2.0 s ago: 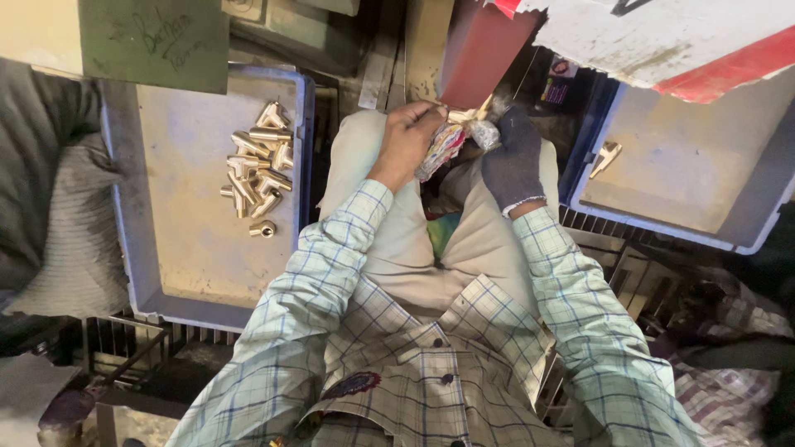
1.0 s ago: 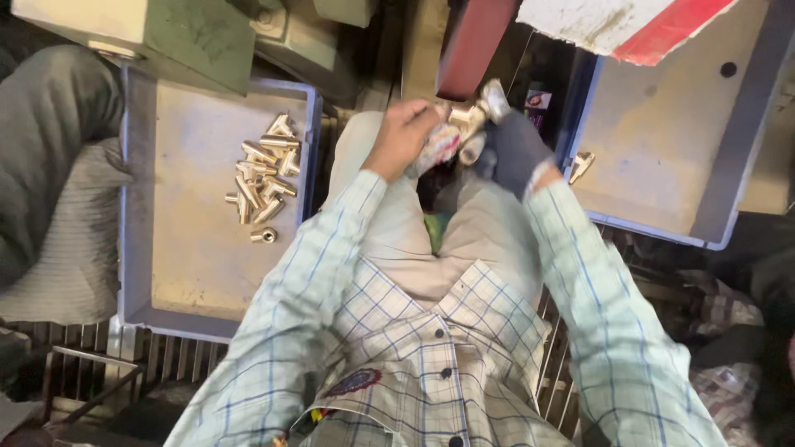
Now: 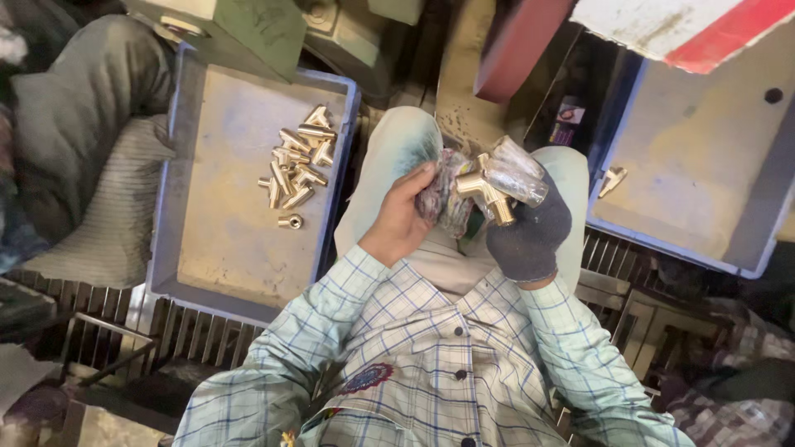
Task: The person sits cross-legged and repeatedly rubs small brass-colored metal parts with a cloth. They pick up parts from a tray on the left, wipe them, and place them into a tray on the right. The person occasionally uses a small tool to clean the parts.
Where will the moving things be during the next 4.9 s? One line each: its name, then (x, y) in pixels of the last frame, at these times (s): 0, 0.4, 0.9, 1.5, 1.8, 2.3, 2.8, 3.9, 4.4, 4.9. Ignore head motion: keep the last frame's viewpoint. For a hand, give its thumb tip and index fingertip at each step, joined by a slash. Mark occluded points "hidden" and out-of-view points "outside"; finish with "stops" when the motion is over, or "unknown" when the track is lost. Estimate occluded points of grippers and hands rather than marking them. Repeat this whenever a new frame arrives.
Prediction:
multicolored cloth rag: (447, 192) (449, 202) (460, 150) (465, 139) (465, 157) (398, 192) (307, 176) (393, 114) (398, 113) (472, 202)
brass tee fitting: (486, 190) (490, 173) (493, 125) (493, 108) (507, 131) (424, 174) (307, 143) hidden hidden hidden
brass tee fitting: (611, 180) (611, 180) (611, 180) (611, 180) (611, 180) (611, 180) hidden (605, 165) (681, 167) (522, 168)
left hand: (428, 167)/(447, 160) (448, 167)/(459, 171) (470, 116)/(474, 123) (469, 106)/(474, 114) (470, 121)/(475, 122) (411, 177)/(415, 156) (289, 154)/(297, 154) (377, 84)/(391, 85) (372, 92)/(399, 89) (464, 165)/(486, 168)
right hand: (482, 189)/(497, 164) (504, 176)/(508, 150) (507, 138)/(511, 105) (495, 115)/(501, 92) (501, 150)/(521, 116) (431, 188)/(446, 148) (566, 156)/(587, 131) (598, 166)/(607, 155) (654, 172)/(664, 155) (530, 192)/(535, 151)

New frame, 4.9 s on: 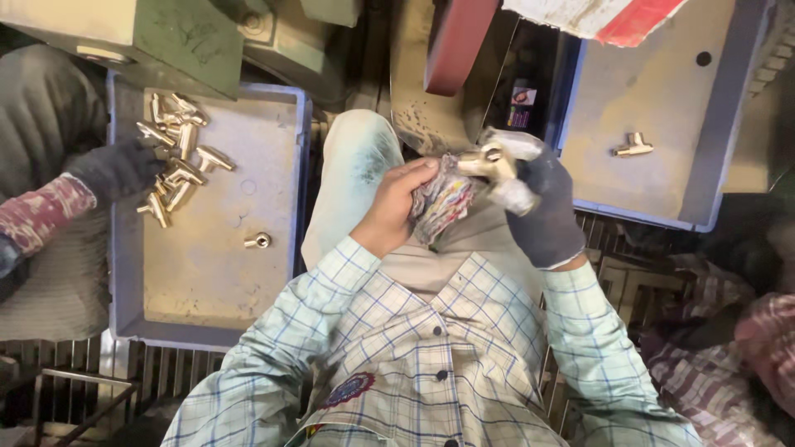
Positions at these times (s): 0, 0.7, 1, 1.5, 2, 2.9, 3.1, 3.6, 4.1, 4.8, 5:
multicolored cloth rag: (443, 201) (433, 159) (430, 138) (426, 138) (422, 136) (428, 139) (427, 137) (426, 134) (427, 133) (421, 180) (423, 195)
brass tee fitting: (487, 163) (462, 127) (453, 101) (446, 110) (445, 106) (452, 104) (450, 104) (447, 99) (447, 102) (469, 161) (477, 179)
left hand: (431, 166)/(453, 167) (436, 130)/(441, 134) (430, 103)/(433, 110) (426, 105)/(432, 107) (421, 101)/(429, 104) (428, 103)/(437, 109) (428, 102)/(434, 108) (424, 104)/(430, 108) (425, 99)/(433, 106) (429, 169)/(426, 148) (431, 184)/(428, 164)
right hand: (496, 186)/(496, 145) (465, 140)/(478, 109) (457, 113)/(469, 87) (463, 107)/(465, 95) (463, 101)/(457, 104) (462, 119)/(468, 87) (456, 115)/(465, 93) (457, 107)/(464, 94) (470, 102)/(459, 100) (454, 185)/(481, 121) (479, 170)/(492, 143)

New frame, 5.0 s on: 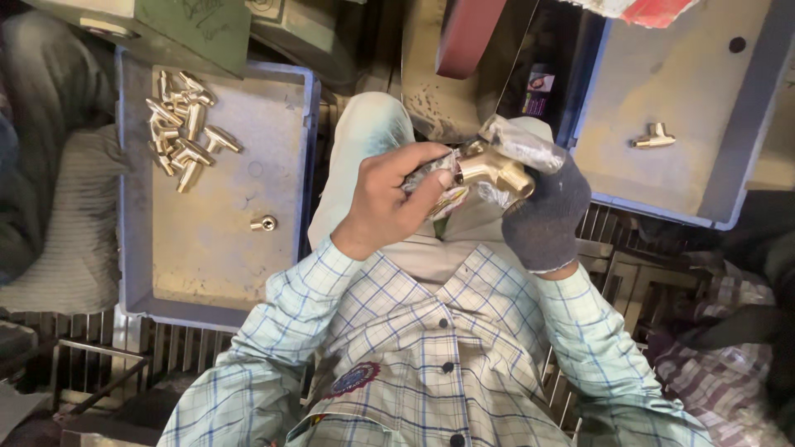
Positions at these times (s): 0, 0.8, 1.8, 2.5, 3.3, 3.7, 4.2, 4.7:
multicolored cloth rag: (437, 184) (442, 130) (439, 122) (388, 162) (267, 183) (285, 131) (378, 98) (376, 97)
brass tee fitting: (494, 169) (473, 94) (462, 90) (448, 164) (255, 157) (199, 145) stops
brass tee fitting: (653, 138) (653, 138) (653, 138) (653, 138) (653, 138) (653, 138) (625, 122) (673, 140)
left hand: (445, 173)/(443, 152) (444, 95)/(445, 101) (439, 87)/(448, 92) (366, 129)/(390, 123) (248, 166)/(252, 155) (272, 136)/(277, 123) (379, 112)/(377, 92) (382, 111)/(375, 84)
right hand: (496, 160)/(511, 132) (473, 105)/(489, 72) (483, 77)/(471, 88) (432, 190)/(458, 140) (571, 127)/(591, 105) (643, 152)/(667, 145) (619, 121)/(629, 112) (714, 143)/(682, 122)

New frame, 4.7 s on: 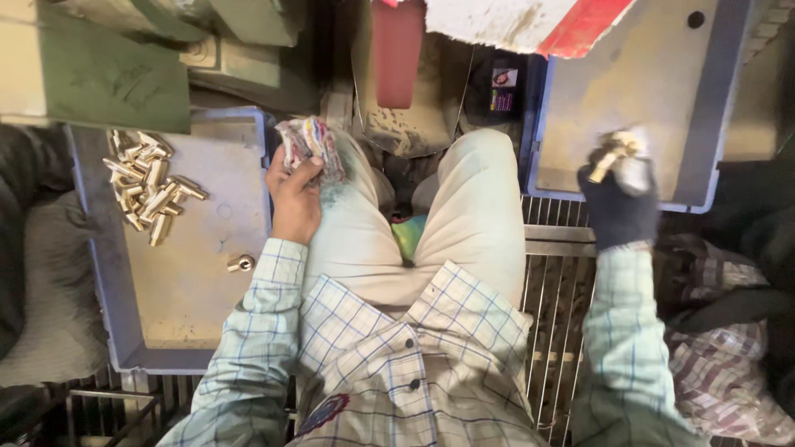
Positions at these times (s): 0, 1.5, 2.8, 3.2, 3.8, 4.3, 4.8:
multicolored cloth rag: (309, 147) (387, 174) (387, 161) (364, 215) (386, 163) stops
brass tee fitting: (615, 153) (408, 138) (409, 124) (398, 214) (405, 130) stops
left hand: (316, 161)/(307, 134) (386, 140)/(392, 144) (382, 121)/(392, 129) (383, 214)/(378, 187) (381, 126)/(391, 131) stops
right hand: (655, 152)/(623, 132) (417, 147)/(420, 118) (427, 119)/(414, 121) (419, 219)/(410, 184) (413, 136)/(417, 112) (417, 128)/(421, 109) (434, 121)/(422, 116)

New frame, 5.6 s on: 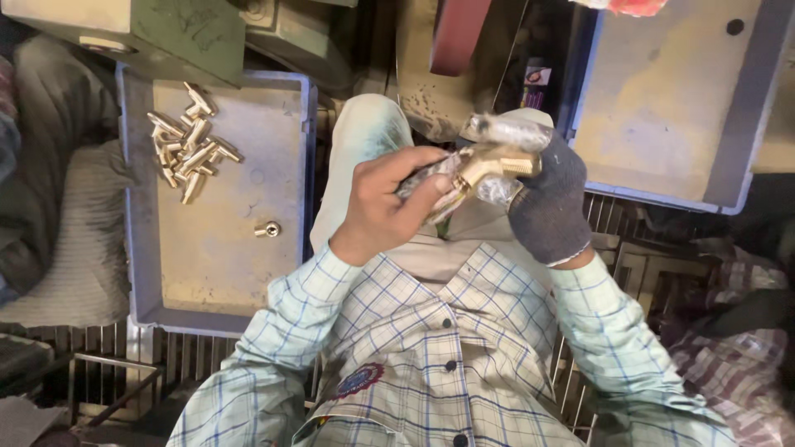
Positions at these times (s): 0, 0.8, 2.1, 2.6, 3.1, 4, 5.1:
multicolored cloth rag: (435, 184) (436, 172) (430, 122) (430, 124) (431, 177) (425, 123) (403, 202)
brass tee fitting: (496, 163) (471, 138) (451, 82) (455, 89) (467, 138) (446, 88) (428, 166)
left hand: (439, 181)/(440, 160) (435, 137)/(441, 139) (430, 87)/(436, 89) (432, 94)/(425, 83) (437, 152)/(438, 132) (425, 86)/(433, 87) (400, 156)/(420, 153)
right hand: (480, 165)/(490, 125) (481, 148)/(487, 112) (477, 99)/(477, 79) (483, 69)/(461, 81) (459, 173)/(482, 116) (468, 93)/(469, 82) (454, 189)/(456, 132)

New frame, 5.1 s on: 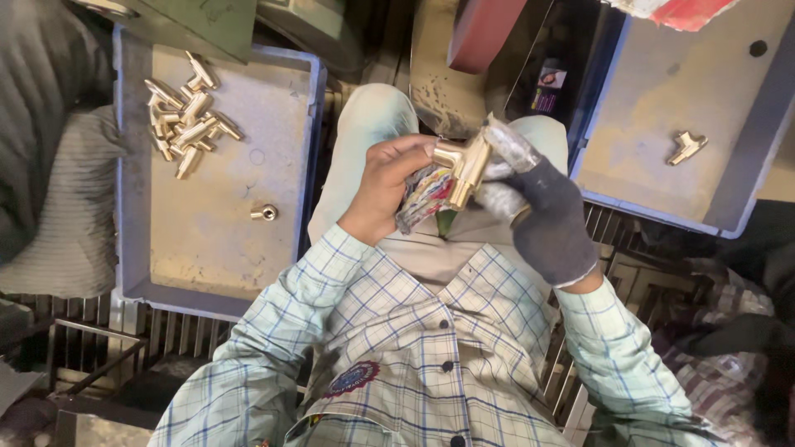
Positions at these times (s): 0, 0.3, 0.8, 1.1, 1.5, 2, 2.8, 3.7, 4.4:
multicolored cloth rag: (425, 196) (449, 169) (450, 117) (450, 119) (452, 118) (440, 167) (292, 166) (374, 112) (370, 116)
brass tee fitting: (463, 164) (492, 140) (480, 79) (476, 78) (480, 83) (480, 131) (310, 122) (288, 131) (288, 131)
brass tee fitting: (686, 147) (686, 147) (686, 147) (686, 147) (686, 147) (686, 147) (686, 147) (686, 147) (606, 139)
left hand: (428, 149)/(447, 148) (450, 134)/(460, 137) (450, 79)/(457, 81) (451, 83)/(456, 84) (452, 85)/(460, 86) (439, 144)/(445, 132) (286, 128)/(292, 133) (353, 76)/(368, 83) (344, 86)/(366, 84)
right hand: (485, 189)/(493, 131) (509, 155)/(514, 115) (485, 92)/(496, 66) (486, 88)/(496, 72) (506, 85)/(495, 74) (511, 106)/(474, 96) (515, 121)/(493, 125) (674, 145)/(701, 137) (603, 143)/(618, 129)

